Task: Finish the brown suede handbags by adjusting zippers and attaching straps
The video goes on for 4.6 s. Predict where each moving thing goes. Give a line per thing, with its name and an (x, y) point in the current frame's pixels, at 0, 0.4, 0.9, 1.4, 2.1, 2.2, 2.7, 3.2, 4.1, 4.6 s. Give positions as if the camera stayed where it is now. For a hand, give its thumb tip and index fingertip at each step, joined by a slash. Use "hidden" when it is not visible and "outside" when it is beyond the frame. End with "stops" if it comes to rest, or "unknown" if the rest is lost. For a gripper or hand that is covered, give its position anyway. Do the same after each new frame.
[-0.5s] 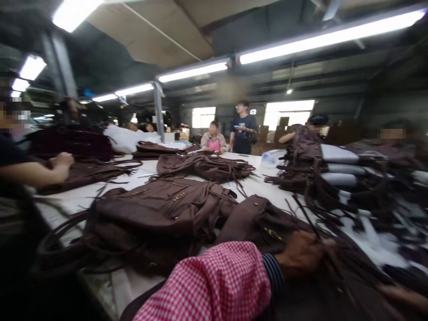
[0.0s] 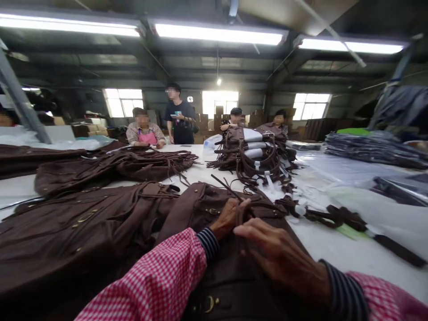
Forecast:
brown suede handbag: (227, 254) (248, 262) (248, 274) (250, 277) (244, 255) (243, 253) (248, 252) (244, 243) (235, 234) (241, 229)
left hand: (252, 199)/(252, 214) (251, 197)/(253, 214) (238, 197)/(232, 184) (217, 222)/(220, 217) (207, 211)/(210, 207) (208, 216)/(212, 213) (264, 186)/(255, 191) (262, 185)/(257, 190) (260, 180)/(256, 168) (255, 167)/(255, 173)
right hand: (252, 249)/(237, 233) (301, 244)/(292, 236) (303, 240)/(295, 233) (305, 242)/(296, 236) (292, 230)/(282, 227) (288, 228)/(277, 227) (280, 235)/(275, 231) (277, 235)/(273, 231) (258, 170)/(260, 173) (259, 169)/(262, 172)

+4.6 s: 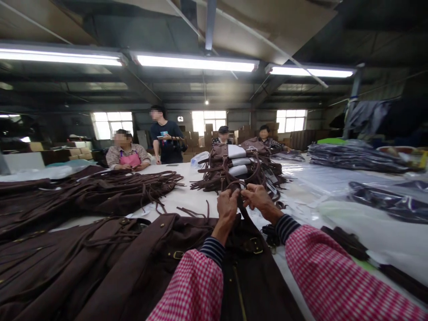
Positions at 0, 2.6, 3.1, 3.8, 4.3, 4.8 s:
brown suede handbag: (224, 276) (208, 318) outside outside outside (188, 308)
left hand: (238, 189)/(238, 197) (164, 270)/(181, 251) (144, 290)/(161, 283) outside/(260, 294) (237, 307)/(220, 313) outside/(237, 290)

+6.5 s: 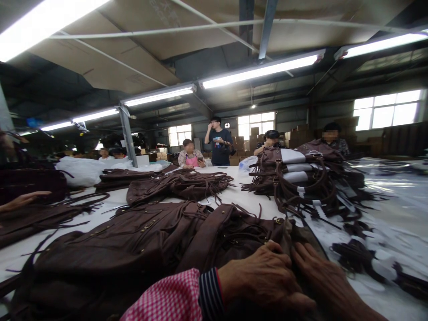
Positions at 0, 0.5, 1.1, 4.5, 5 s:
brown suede handbag: (254, 276) (268, 299) (270, 304) (268, 287) (270, 289)
left hand: (314, 319)/(287, 302) (309, 306)/(286, 299) (311, 294)/(300, 299) (286, 293)/(295, 289) (290, 296)/(299, 294)
right hand: (308, 262)/(294, 260) (306, 266)/(302, 275) outside outside outside

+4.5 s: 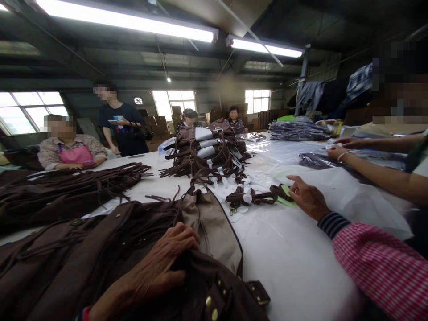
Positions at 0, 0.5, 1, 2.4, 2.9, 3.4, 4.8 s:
brown suede handbag: (167, 281) (168, 282) (168, 290) (176, 297) (179, 297) (162, 281) (162, 279)
small green tag: (286, 191) (291, 187) hidden hidden (199, 241) hidden hidden
left hand: (185, 272)/(194, 260) (188, 273)/(197, 263) (181, 271)/(193, 263) (182, 254)/(195, 255) (182, 252)/(194, 255) (189, 257)/(185, 259) (194, 262)/(191, 260)
right hand: (292, 192)/(287, 179) (292, 183)/(293, 188) unknown

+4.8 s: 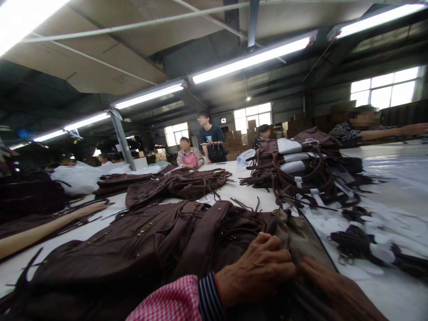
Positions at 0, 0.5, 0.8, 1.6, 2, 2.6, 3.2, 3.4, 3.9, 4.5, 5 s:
brown suede handbag: (254, 276) (256, 276) (257, 281) (261, 309) (267, 301) (265, 301) (264, 302) (264, 303) (265, 308) (264, 312) (260, 317)
folded brown strap with white wrap: (381, 254) (381, 254) (381, 254) (381, 254) (381, 254) (387, 243) outside outside outside outside outside
left hand: (290, 284)/(287, 279) (288, 284)/(286, 280) (289, 282)/(288, 279) (278, 264)/(287, 274) (282, 264)/(288, 274) (283, 264)/(288, 275) (281, 264)/(290, 274) (282, 265)/(289, 275) (283, 264)/(289, 275) (277, 263)/(288, 274) (278, 268)/(288, 277)
right hand: (310, 295)/(304, 294) (305, 289)/(306, 294) (306, 285)/(303, 290) outside outside (393, 254)/(393, 254) (417, 208)/(416, 195) outside outside outside (348, 312)/(329, 299)

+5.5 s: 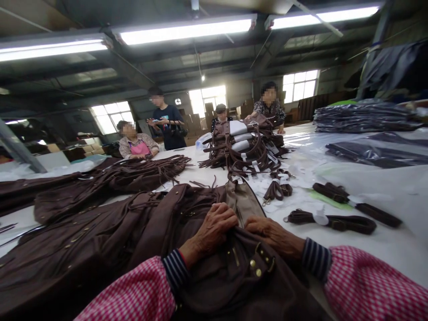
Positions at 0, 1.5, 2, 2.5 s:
brown suede handbag: (217, 263) (213, 273) (214, 269) (210, 270)
left hand: (225, 227)/(234, 230) (242, 299)/(257, 284) outside/(120, 302) unknown
right hand: (245, 236)/(248, 244) (244, 221)/(238, 217) (241, 219)/(237, 216) (241, 220)/(235, 216)

